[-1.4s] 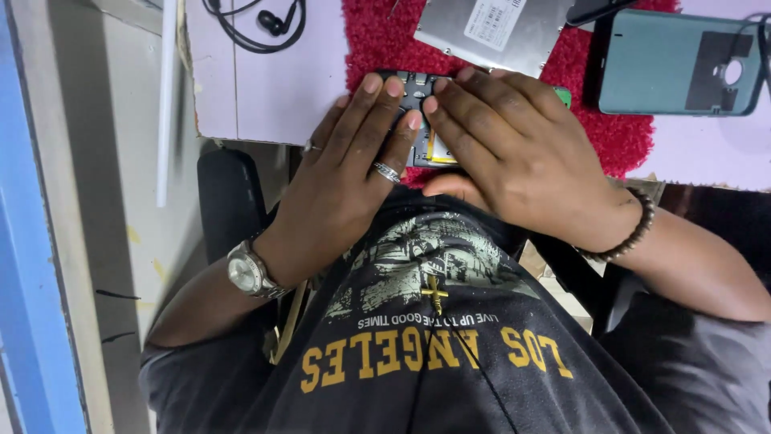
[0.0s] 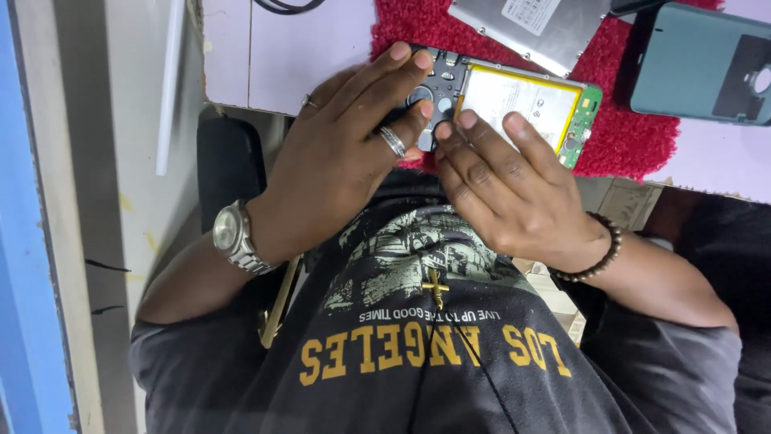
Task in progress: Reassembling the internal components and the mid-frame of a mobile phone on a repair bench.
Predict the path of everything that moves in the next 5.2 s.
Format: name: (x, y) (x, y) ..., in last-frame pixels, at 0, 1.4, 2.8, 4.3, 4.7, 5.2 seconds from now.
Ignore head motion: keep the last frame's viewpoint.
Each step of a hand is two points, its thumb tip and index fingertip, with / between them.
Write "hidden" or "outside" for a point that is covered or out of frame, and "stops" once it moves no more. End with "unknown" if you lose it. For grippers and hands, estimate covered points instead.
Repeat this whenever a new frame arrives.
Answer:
opened Nokia phone: (488, 111) (528, 202) (493, 161) (507, 154) (498, 139) (485, 127)
left hand: (414, 137)/(429, 111) (455, 224)/(462, 184) (440, 156)/(427, 122) (472, 172)/(476, 185) (456, 171)/(458, 170) (448, 158)/(448, 153)
right hand: (443, 154)/(440, 150) (537, 172)/(514, 161) (479, 138)/(483, 111) (460, 101)/(462, 125) (460, 91)/(469, 107) (485, 111)/(500, 111)

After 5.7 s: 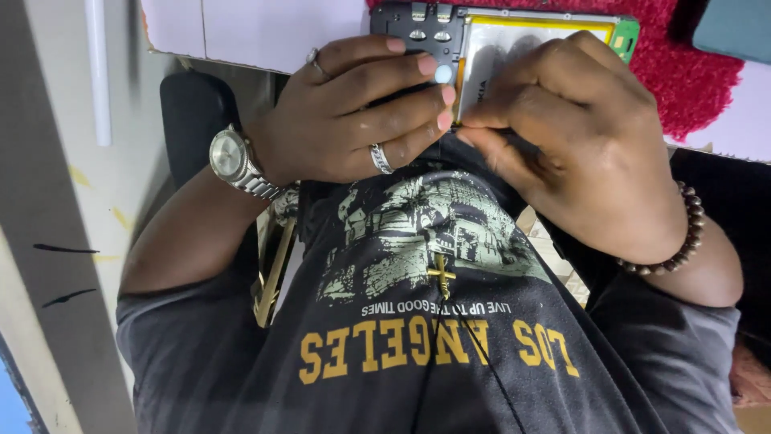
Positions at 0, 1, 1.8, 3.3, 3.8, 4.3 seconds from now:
opened Nokia phone: (496, 70) (493, 66) (499, 66) (478, 67) stops
left hand: (451, 117)/(451, 108) (452, 116)/(454, 108) (458, 130)/(453, 110) (443, 119)/(441, 117) (446, 166)/(453, 122) (449, 165)/(455, 126)
right hand: (457, 130)/(479, 118) (454, 122)/(484, 108) (473, 112)/(491, 107) unknown

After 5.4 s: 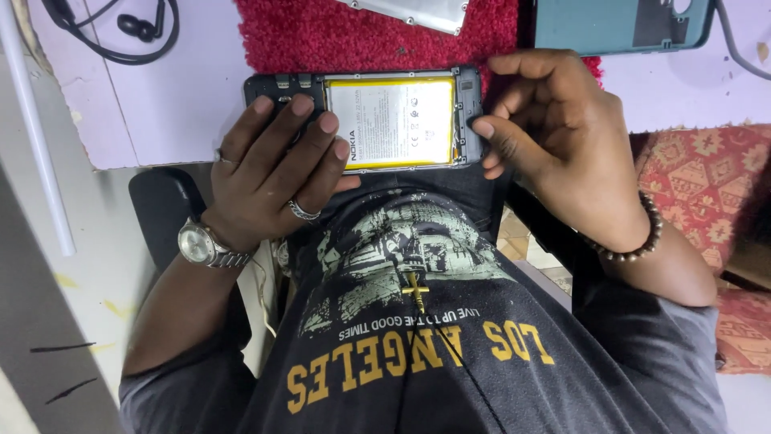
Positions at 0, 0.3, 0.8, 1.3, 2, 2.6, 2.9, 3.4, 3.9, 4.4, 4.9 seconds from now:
opened Nokia phone: (364, 122) (365, 118) (363, 118) (360, 118) (363, 120) (363, 119) (358, 120) (356, 120) (352, 124) (331, 135) (319, 130)
silver metal shield plate: (410, 11) (410, 11) (410, 11) (410, 11) (410, 11) (410, 11) (410, 11) (410, 11) (410, 11) (389, 71) (372, 120)
left hand: (361, 182)/(343, 149) (362, 180)/(344, 148) (363, 178)/(345, 148) (359, 178)/(345, 147) (351, 178)/(341, 150) (353, 178)/(343, 150) (352, 178)/(342, 148) (352, 170)/(339, 147) (360, 175)/(329, 157) (280, 239)/(236, 178) (336, 213)/(292, 149)
right hand: (477, 129)/(499, 69) (487, 183)/(502, 61) (463, 181)/(468, 72) (454, 169)/(454, 85) (481, 111)/(474, 100) (456, 148)/(464, 151) (456, 141)/(461, 148) (447, 169)/(458, 125) (447, 184)/(469, 73) unknown

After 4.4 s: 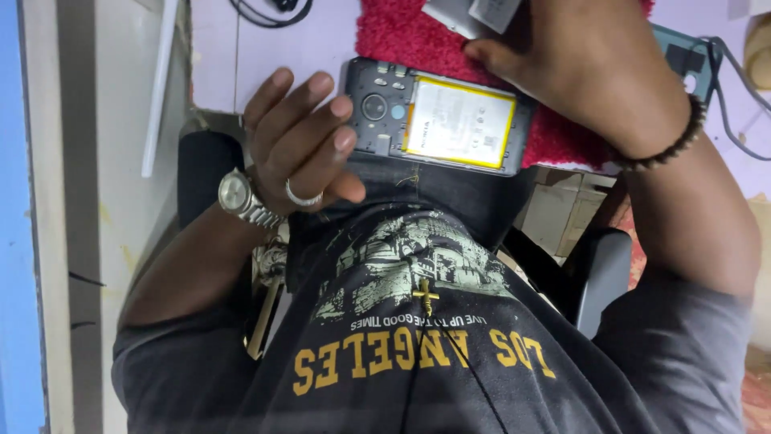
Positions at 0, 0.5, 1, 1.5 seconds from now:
silver metal shield plate: (491, 75) (462, 116) (450, 118) (448, 115)
left hand: (359, 201)/(347, 136) (401, 195)/(388, 127) (408, 167)/(392, 120) (411, 167)/(394, 120)

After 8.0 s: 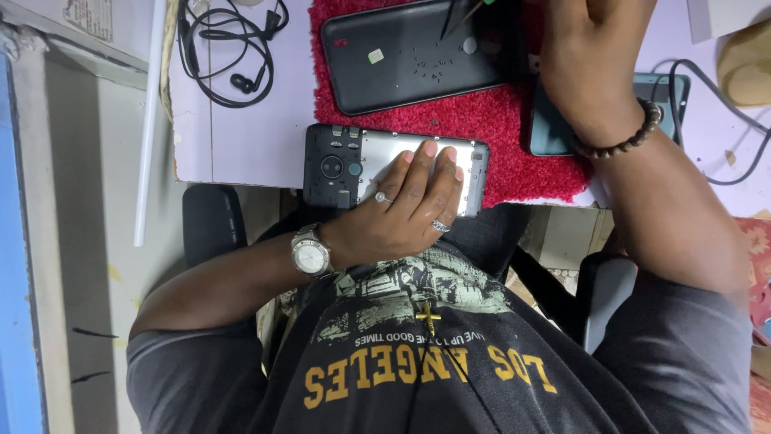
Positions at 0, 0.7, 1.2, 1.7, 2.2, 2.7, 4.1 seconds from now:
green screwdriver: (484, 4) (484, 3) (486, 5) (576, 83) (582, 95) (575, 91) (541, 147)
right hand: outside/(598, 17) outside/(576, 24) outside/(594, 19) (621, 69)/(718, 16) (592, 98)/(689, 36) (574, 96)/(642, 45) (497, 190)/(536, 119)

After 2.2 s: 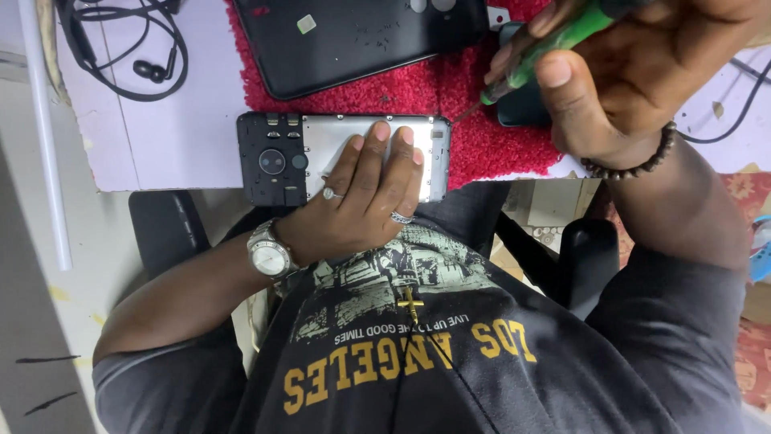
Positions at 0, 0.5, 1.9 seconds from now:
green screwdriver: (542, 57) (536, 52) (501, 121)
right hand: (556, 59)/outside (536, 57)/outside (456, 174)/(494, 88)

